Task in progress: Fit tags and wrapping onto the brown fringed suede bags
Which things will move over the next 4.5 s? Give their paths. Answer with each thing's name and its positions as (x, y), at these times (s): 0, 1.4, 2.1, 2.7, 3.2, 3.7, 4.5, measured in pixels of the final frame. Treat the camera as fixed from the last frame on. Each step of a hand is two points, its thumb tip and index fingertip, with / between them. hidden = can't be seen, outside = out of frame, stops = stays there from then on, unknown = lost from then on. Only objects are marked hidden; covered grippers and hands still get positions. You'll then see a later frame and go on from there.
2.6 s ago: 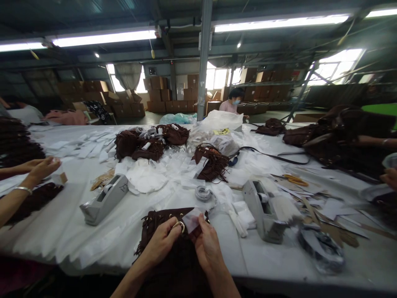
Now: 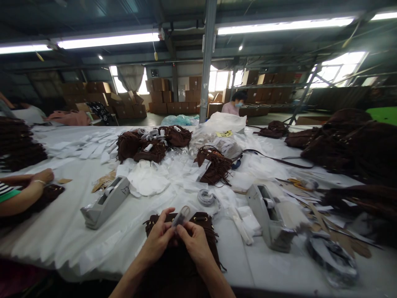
brown fringed suede bag: (180, 258) (188, 256) (188, 260) (192, 260) (194, 264) (191, 261) (184, 258)
strap in a translucent white sleeve: (181, 217) (179, 213) (179, 216) (177, 217) (176, 216) (172, 214) (173, 205)
left hand: (178, 224)/(175, 209) (171, 223)/(171, 231) (172, 225)/(175, 230) (168, 227)/(171, 228) (166, 219)/(173, 219) (159, 227)/(164, 225) (161, 219)/(166, 215)
right hand: (177, 225)/(173, 226) (172, 223)/(173, 231) (178, 221)/(176, 231) (172, 227)/(169, 237) (170, 231)/(166, 236) (168, 218)/(169, 228) (169, 204)/(171, 216)

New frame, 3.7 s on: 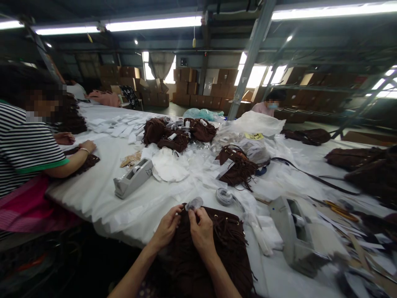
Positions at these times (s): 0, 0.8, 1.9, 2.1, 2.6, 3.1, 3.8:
brown fringed suede bag: (210, 254) (204, 249) (209, 243) (209, 243) (213, 246) stops
strap in a translucent white sleeve: (194, 204) (197, 197) (194, 196) (197, 197) (195, 200) (195, 199) (191, 195)
left hand: (181, 214)/(184, 213) (184, 207)/(188, 205) (186, 215)/(187, 209) (179, 211)/(178, 207) (182, 203)/(180, 208) (181, 208)/(181, 214) (182, 203)/(178, 204)
right hand: (191, 208)/(191, 217) (194, 195)/(193, 207) (189, 204)/(187, 212) (189, 208)/(185, 215) (187, 216)/(180, 214) (185, 211)/(184, 221) (184, 216)/(179, 216)

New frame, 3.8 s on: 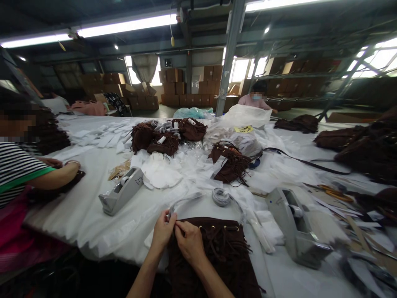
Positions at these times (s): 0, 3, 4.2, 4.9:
brown fringed suede bag: (211, 259) (227, 265) (220, 266) (220, 266)
strap in a translucent white sleeve: (184, 201) hidden (197, 208) (193, 211)
right hand: (178, 226)/(172, 227) (201, 226)/(196, 221) (204, 208)/(203, 200) (199, 213)/(196, 201)

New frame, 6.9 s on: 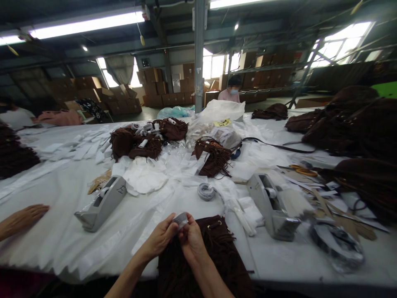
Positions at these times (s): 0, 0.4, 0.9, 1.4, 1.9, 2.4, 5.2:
strap in a translucent white sleeve: (181, 220) (179, 218) (183, 219) (190, 218) (185, 215) (188, 220) (181, 215)
left hand: (178, 221)/(181, 220) (178, 216)/(179, 223) (186, 215)/(185, 228) (191, 216)/(186, 227) (189, 211)/(187, 224) (189, 214)/(191, 225) (177, 217)/(180, 226)
right hand: (179, 220)/(183, 214) (189, 206)/(184, 206) (183, 205)/(179, 215) (204, 195)/(192, 206) (199, 194)/(184, 206) (194, 201)/(185, 213) (291, 196)/(289, 200)

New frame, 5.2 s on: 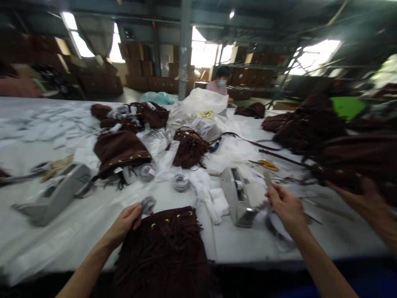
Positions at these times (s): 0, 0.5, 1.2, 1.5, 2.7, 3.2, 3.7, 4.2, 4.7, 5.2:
strap in a translucent white sleeve: (147, 205) (136, 207) (147, 214) (147, 214) (151, 208) (151, 209) (148, 212) (147, 212) (147, 216) (150, 214)
small tan cardboard strip: (268, 180) (143, 214) (147, 205) (147, 204) (147, 206) (143, 208) (140, 208) (138, 205) (144, 212) hidden
left hand: (141, 208)/(144, 216) (131, 206)/(139, 213) (145, 215)/(145, 223) (147, 212)/(147, 222) (151, 213)/(151, 215) (152, 213)/(150, 221) (150, 213)/(148, 223) (148, 211)/(145, 223) (150, 219)/(146, 227) (149, 225)/(146, 229)
right hand: (251, 187)/(249, 190) (146, 216)/(145, 225) (147, 214)/(146, 215) (152, 217)/(148, 213) (150, 214)/(148, 216) (149, 213)/(147, 213) (148, 219)/(150, 226) (146, 230)/(153, 214) (149, 213)/(145, 215) (151, 214)/(147, 206)

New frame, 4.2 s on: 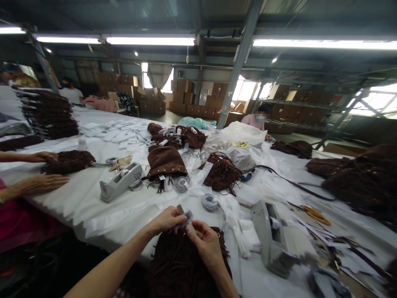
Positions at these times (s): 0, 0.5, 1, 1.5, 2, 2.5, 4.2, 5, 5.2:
strap in a translucent white sleeve: (187, 218) (187, 221) (188, 221) (189, 227) (186, 220) (187, 223) (183, 221) (193, 220) (192, 221)
small tan cardboard strip: (181, 209) (184, 217) hidden hidden hidden hidden hidden hidden hidden
left hand: (189, 217)/(183, 227) (188, 225)/(183, 231) (186, 230)/(183, 233) (189, 235)/(187, 234) (187, 221)/(182, 228) (187, 217)/(183, 226) (187, 223)/(181, 231) (194, 223)/(195, 227) (193, 224)/(194, 226)
right hand: (187, 232)/(191, 222) (189, 219)/(185, 219) (189, 221)/(186, 213) (194, 227)/(194, 228) (193, 221)/(189, 226) (194, 236)/(186, 218) (300, 291)/outside (194, 225)/(193, 233) (194, 225)/(193, 234)

